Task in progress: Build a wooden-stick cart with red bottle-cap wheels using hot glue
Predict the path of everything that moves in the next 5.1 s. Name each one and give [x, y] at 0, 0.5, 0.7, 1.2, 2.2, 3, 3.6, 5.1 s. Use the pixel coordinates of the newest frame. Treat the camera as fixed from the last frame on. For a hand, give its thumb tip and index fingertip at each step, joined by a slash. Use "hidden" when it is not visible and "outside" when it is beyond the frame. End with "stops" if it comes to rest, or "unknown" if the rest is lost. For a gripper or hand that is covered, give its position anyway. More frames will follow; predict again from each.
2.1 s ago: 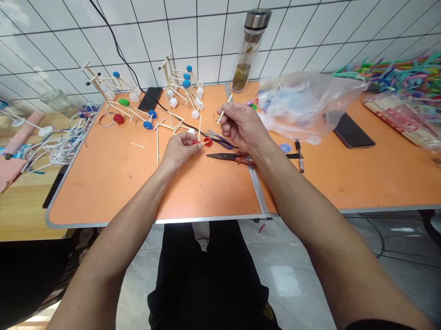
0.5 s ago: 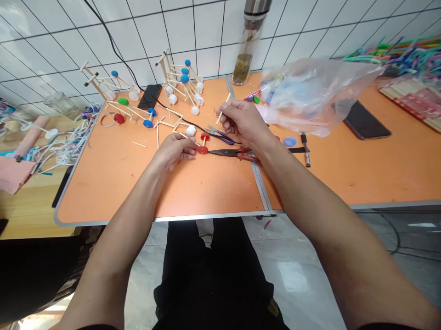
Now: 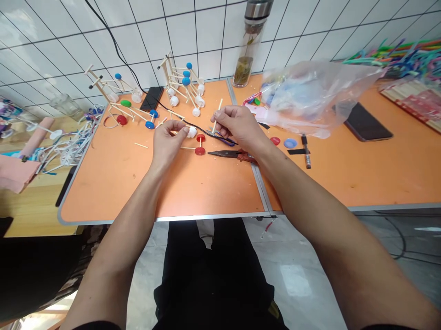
short wooden stick: [217, 116] [201, 126] [195, 128] [174, 121] stops
black hot glue gun: hidden [244, 121] [244, 121] [239, 121] [233, 93] [231, 100] [224, 101] [215, 103]
left hand: [189, 130]/[186, 130] [213, 140]/[201, 130] [209, 136]/[198, 129] [192, 120]/[178, 127] [189, 125]/[175, 125] [187, 123]/[178, 128] [177, 122]/[173, 124] [174, 121]/[170, 122]
right hand: [203, 110]/[215, 123] [196, 131]/[206, 141] [202, 128]/[206, 133] [245, 135]/[246, 120] [233, 111]/[242, 105] [230, 99]/[237, 106] [213, 101]/[227, 113] [205, 107]/[223, 110]

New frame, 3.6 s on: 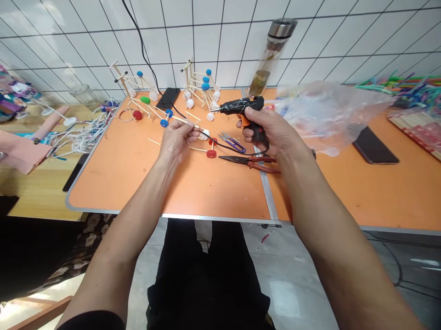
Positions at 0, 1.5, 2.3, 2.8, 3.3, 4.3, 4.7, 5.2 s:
black hot glue gun: [246, 108] [239, 109] stops
right hand: [234, 107]/[244, 120] [226, 111]/[243, 116] stops

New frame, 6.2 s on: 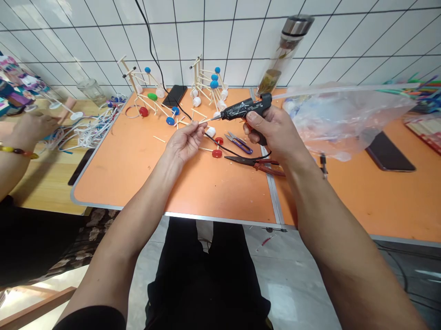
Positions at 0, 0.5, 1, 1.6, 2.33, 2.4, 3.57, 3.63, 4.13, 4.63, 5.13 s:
short wooden stick: [196, 124] [196, 123] [196, 123] [196, 124] [196, 124] [197, 124] [201, 124] [201, 124] [199, 123] [201, 126] [218, 140]
black hot glue gun: [249, 108] [250, 108] [249, 109] [250, 108] [252, 108] [251, 108] [258, 127] stops
left hand: [196, 124]/[202, 116] [197, 124]/[202, 116] [197, 124]/[200, 117] [196, 125]/[200, 119] [197, 125]/[206, 119] [198, 126]/[206, 119] [202, 125]/[203, 121] [203, 125]/[204, 120] [197, 123]/[198, 119] [203, 124]/[201, 123] [221, 141]/[221, 135]
right hand: [237, 109]/[251, 121] [237, 109]/[251, 122] [237, 109]/[251, 122] [236, 109]/[249, 122] [239, 108]/[251, 121] [238, 109]/[251, 122] [259, 130]/[264, 136] [262, 131]/[267, 135] [234, 140]/[228, 143] [238, 131]/[232, 130] [215, 148]/[224, 144]

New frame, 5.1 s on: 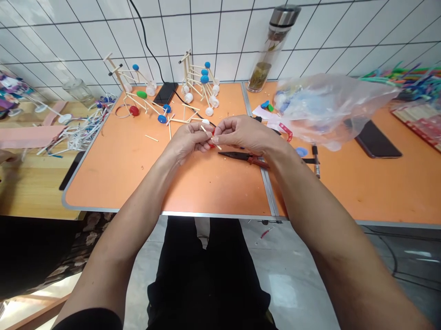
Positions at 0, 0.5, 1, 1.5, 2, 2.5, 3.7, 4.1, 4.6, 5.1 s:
wooden axle assembly with two red bottle-cap wheels: [211, 146] [211, 146] [217, 140] [210, 142] [207, 151] [202, 150] stops
short wooden stick: [211, 137] [228, 120] [223, 124] [224, 122] [213, 138] [217, 125] [207, 139] stops
left hand: [214, 137]/[213, 131] [208, 135]/[200, 143] [204, 148]/[204, 145] [205, 150]/[204, 151] [199, 154]/[198, 153] [197, 155]/[193, 137] [195, 158]/[200, 140] stops
right hand: [207, 144]/[217, 140] [224, 130]/[229, 127] [216, 132]/[224, 129] [214, 129]/[225, 126] [202, 142]/[215, 140] [207, 129]/[216, 129] [198, 140]/[207, 139] [203, 140]/[206, 140] stops

